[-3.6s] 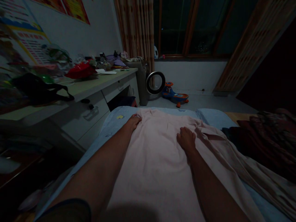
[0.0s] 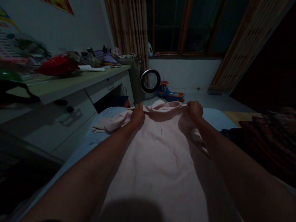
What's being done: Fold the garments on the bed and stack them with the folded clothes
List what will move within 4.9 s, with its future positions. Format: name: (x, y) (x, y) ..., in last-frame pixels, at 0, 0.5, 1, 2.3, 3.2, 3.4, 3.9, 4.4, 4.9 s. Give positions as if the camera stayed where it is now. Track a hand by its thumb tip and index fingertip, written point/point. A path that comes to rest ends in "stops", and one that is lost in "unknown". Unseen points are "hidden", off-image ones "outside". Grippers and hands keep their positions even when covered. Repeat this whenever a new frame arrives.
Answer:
pink long-sleeved shirt: (158, 159) (157, 157) (157, 154) (159, 159) (158, 175) (160, 178) (162, 181) (164, 173) (163, 166)
left hand: (142, 112)/(142, 104) (144, 107)/(144, 110) unknown
right hand: (189, 106)/(186, 105) (187, 108)/(185, 110) (179, 110)/(182, 103) (192, 116)/(192, 111) (203, 177)/(200, 165) (225, 193)/(220, 184) outside/(232, 214) outside outside

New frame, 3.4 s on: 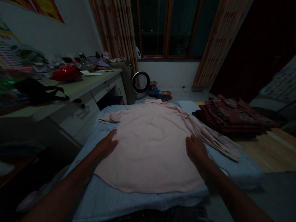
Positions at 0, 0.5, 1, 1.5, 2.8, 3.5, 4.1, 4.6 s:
pink long-sleeved shirt: (153, 142) (153, 141) (155, 139) (154, 138) (160, 145) (149, 143) stops
left hand: (116, 139)/(116, 130) (115, 151)/(117, 149) (159, 151)/(159, 147) (178, 170)/(175, 153) (151, 119)/(149, 115) (116, 131)/(113, 125) (145, 127)/(144, 127) (151, 120)/(149, 116)
right hand: (188, 142)/(187, 140) (195, 156)/(191, 151) (217, 151)/(215, 150) (228, 146)/(229, 147) (198, 156)/(195, 155) (178, 161)/(176, 162) (181, 163)/(180, 164) (176, 159)/(172, 158)

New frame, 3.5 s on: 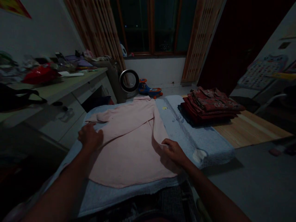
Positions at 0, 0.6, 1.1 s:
left hand: (104, 130)/(100, 125) (133, 123)/(133, 124) (139, 116)/(137, 112)

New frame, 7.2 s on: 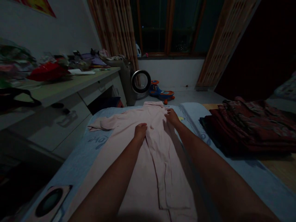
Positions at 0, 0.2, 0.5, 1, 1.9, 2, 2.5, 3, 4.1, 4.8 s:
pink long-sleeved shirt: (146, 154) (144, 154) (144, 152) (145, 150) (142, 147) (142, 146) (142, 145) (143, 145) (146, 156) (143, 164)
left hand: (148, 127)/(147, 124) (147, 127)/(148, 127) (142, 128)/(143, 128) (163, 138)/(158, 127) (165, 141)/(161, 129) (165, 140)/(161, 129) (165, 140)/(161, 129) (165, 140)/(161, 129) (159, 134)/(158, 127) (139, 169)/(142, 156)
right hand: (165, 115)/(165, 111) (162, 110)/(164, 105) (163, 110)/(163, 106) (157, 118)/(157, 115) (162, 108)/(161, 106) (163, 107)/(163, 106) (163, 108)/(163, 108) (163, 112)/(162, 112) (167, 142)/(163, 135) (174, 179)/(168, 174)

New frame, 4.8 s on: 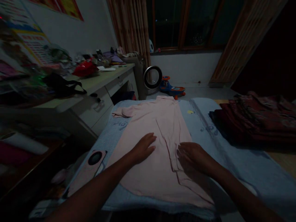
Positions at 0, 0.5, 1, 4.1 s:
pink long-sleeved shirt: (156, 143) (152, 141) (153, 139) (163, 133)
left hand: (154, 146)/(156, 137) (124, 107)/(125, 108) (145, 110)/(142, 99) (156, 107)/(156, 103)
right hand: (181, 154)/(177, 151) (160, 137)/(157, 134) (165, 128)/(165, 122) (171, 118)/(171, 114)

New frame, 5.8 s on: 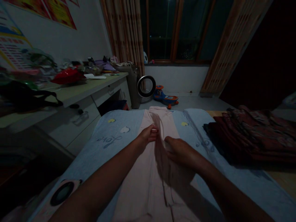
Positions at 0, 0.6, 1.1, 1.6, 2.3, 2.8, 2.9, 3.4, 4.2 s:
pink long-sleeved shirt: (158, 155) (155, 160) (155, 153) (157, 149) (158, 152) (157, 162) (158, 161) (158, 162) (158, 166)
left hand: (154, 124)/(158, 128) (144, 159)/(143, 146) (151, 123)/(152, 121) (151, 116)/(152, 115) (157, 129)/(155, 124) (153, 175)/(155, 161) (153, 188)/(155, 169) (154, 203)/(159, 186) outside
right hand: (168, 154)/(163, 146) (167, 142)/(165, 139) (158, 141)/(158, 135) (158, 141)/(159, 133) (159, 141)/(164, 133) (159, 148)/(160, 139) (158, 158)/(158, 147) outside/(161, 194) outside

